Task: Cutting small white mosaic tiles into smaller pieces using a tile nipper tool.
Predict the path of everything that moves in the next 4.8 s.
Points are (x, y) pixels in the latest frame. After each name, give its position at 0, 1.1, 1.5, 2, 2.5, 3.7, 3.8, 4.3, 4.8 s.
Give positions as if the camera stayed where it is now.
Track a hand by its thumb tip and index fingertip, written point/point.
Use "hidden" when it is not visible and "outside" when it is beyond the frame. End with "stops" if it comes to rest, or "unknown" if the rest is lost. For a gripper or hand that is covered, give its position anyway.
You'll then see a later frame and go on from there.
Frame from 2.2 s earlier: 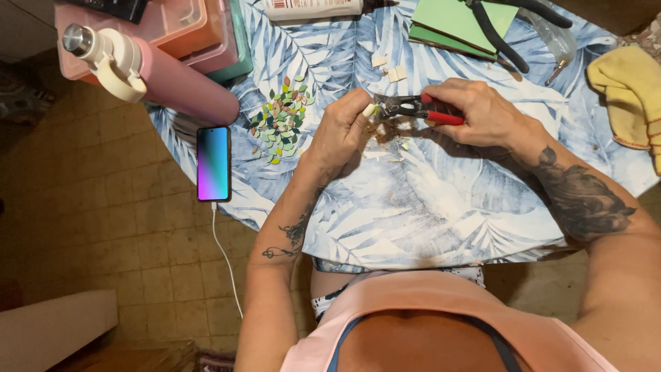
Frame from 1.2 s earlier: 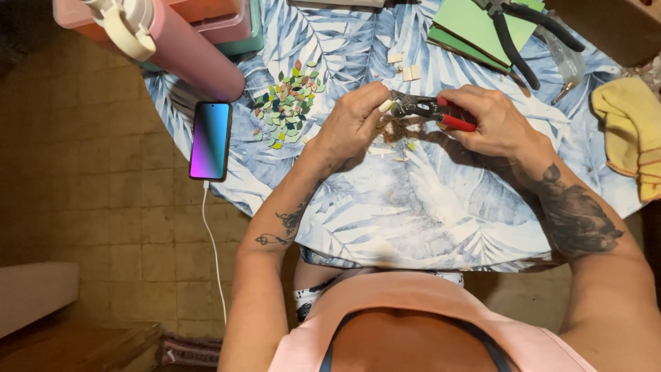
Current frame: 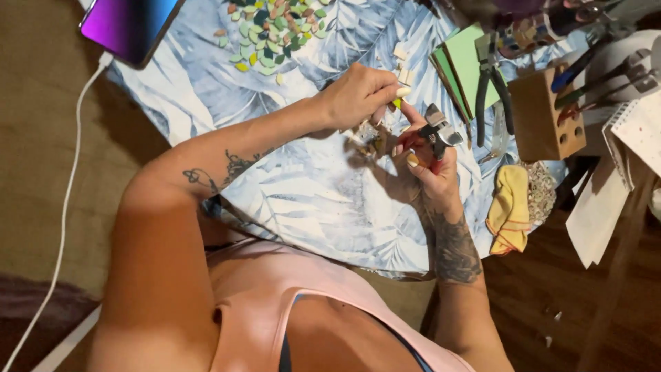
red-handled tile nipper: (437, 136) (431, 130) (434, 129) (417, 124) stops
left hand: (399, 87)/(382, 110) (399, 115)/(396, 119) (388, 89)/(371, 103) (389, 88)/(375, 94) (382, 92)/(372, 96) (387, 93)/(373, 97) (387, 94)/(374, 98) (385, 89)/(378, 94) (387, 90)/(380, 96)
right hand: (408, 160)/(398, 153) (406, 150)/(406, 124) (414, 150)/(412, 129) (419, 146)/(421, 117) (418, 145)/(419, 117) (419, 141)/(420, 124) (417, 138)/(419, 123) (416, 138)/(421, 113) (419, 138)/(420, 126)

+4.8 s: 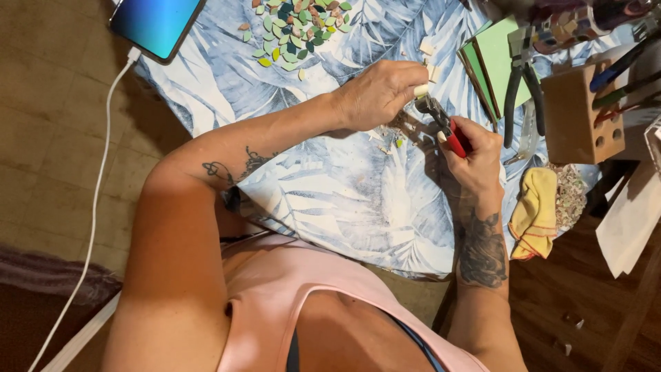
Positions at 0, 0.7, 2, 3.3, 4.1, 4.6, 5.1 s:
right hand: (444, 138)/(446, 125) (446, 136)/(455, 111) (443, 138)/(449, 110) (444, 139)/(451, 115) (441, 143)/(447, 115) stops

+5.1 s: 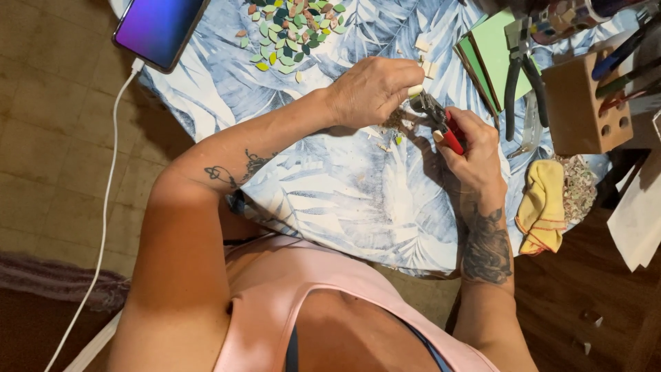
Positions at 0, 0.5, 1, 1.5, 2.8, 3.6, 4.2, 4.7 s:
red-handled tile nipper: (438, 118) (443, 114) (484, 95) (488, 102) (488, 118) (508, 110) (480, 92) (459, 100)
lime green tile piece: (415, 96) (416, 86) (415, 73) (405, 71) (257, 59) (251, 61) stops
small white mosaic tile: hidden hidden (432, 73) (432, 73) (432, 73) (440, 69) (448, 65) (433, 52)
left hand: (399, 88)/(398, 91) (409, 77)/(395, 86) (424, 65)/(423, 83) (418, 56)/(426, 66) (264, 73)/(252, 58) (441, 78)/(442, 66) (446, 63)/(446, 71) (427, 46)/(431, 47)
right hand: (439, 137)/(443, 111) (442, 130)/(448, 111) (466, 119)/(463, 111) (470, 120)/(470, 126) (469, 122)/(492, 101) (485, 123)/(482, 114) (471, 111)/(478, 89) (457, 124)/(464, 104)

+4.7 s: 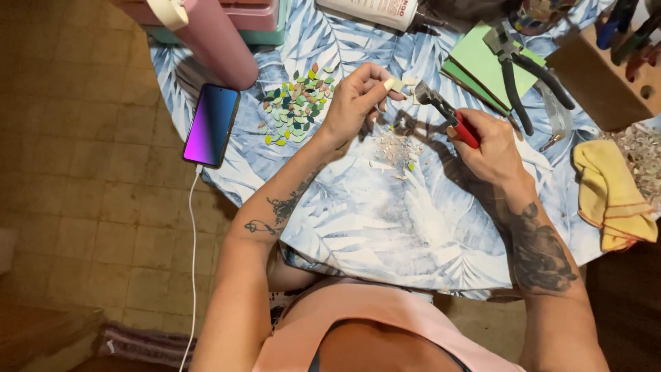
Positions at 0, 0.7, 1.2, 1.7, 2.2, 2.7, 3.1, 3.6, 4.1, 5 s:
red-handled tile nipper: (448, 114) (441, 117) (436, 121) (437, 122) (441, 122) stops
small white mosaic tile: (398, 86) (391, 86) (402, 99) (405, 104) (404, 105) (405, 106) (409, 110) stops
left hand: (388, 84)/(391, 84) (393, 90)/(389, 78) (400, 94)/(400, 87) (407, 101)/(407, 92) (404, 103)/(406, 93) (407, 102)/(411, 95) (409, 105)/(414, 99) (400, 106)/(396, 116) (402, 105)/(397, 120) (404, 114)/(399, 121)
right hand: (454, 135)/(456, 115) (452, 141)/(452, 114) (447, 145)/(447, 117) (449, 143)/(450, 116) (454, 141)/(454, 122) (451, 147)/(451, 117) stops

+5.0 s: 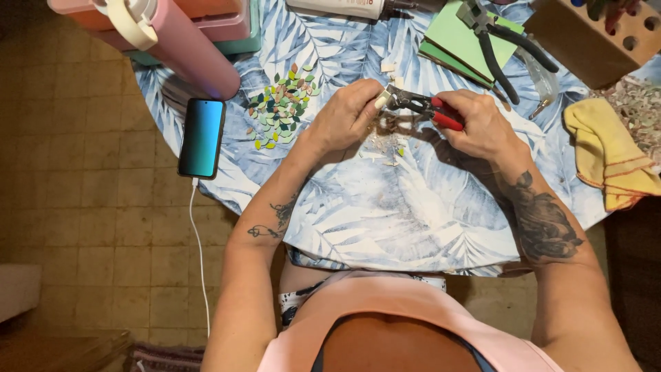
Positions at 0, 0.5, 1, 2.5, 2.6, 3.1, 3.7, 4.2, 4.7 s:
red-handled tile nipper: (424, 106) (424, 106) (427, 104) (418, 115) (419, 115) (420, 120) (419, 113) stops
small white mosaic tile: (385, 98) (387, 97) (386, 96) (382, 104) (382, 104) (376, 116) (379, 106) stops
left hand: (382, 99)/(379, 107) (380, 96)/(379, 106) (378, 95)/(379, 108) (376, 95)/(373, 102) (378, 96)/(373, 103) (372, 102)/(363, 115) (375, 99)/(366, 113) stops
right hand: (439, 128)/(434, 100) (440, 128)/(436, 98) (442, 124)/(438, 102) (430, 131)/(428, 110) (429, 132)/(428, 111) (433, 134)/(427, 113) (432, 130)/(426, 103) stops

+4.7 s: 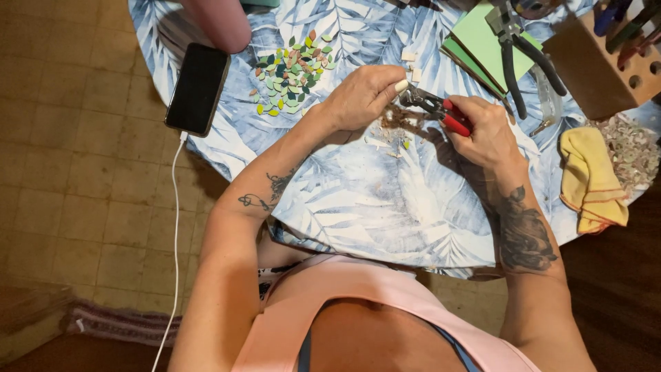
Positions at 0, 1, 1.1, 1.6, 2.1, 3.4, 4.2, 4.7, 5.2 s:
left hand: (402, 84)/(390, 97) (401, 79)/(393, 93) (403, 79)/(392, 92) (401, 87)/(381, 97) (406, 83)/(397, 94) (402, 84)/(397, 95) (406, 88)/(401, 94) (390, 94)/(388, 96) (395, 91)/(390, 100)
right hand: (450, 124)/(447, 101) (444, 124)/(445, 101) (443, 125)/(445, 100) (446, 129)/(441, 105) (450, 125)/(446, 107) (452, 125)/(450, 103) (453, 126)/(452, 103) (453, 127)/(452, 98) (456, 123)/(453, 116)

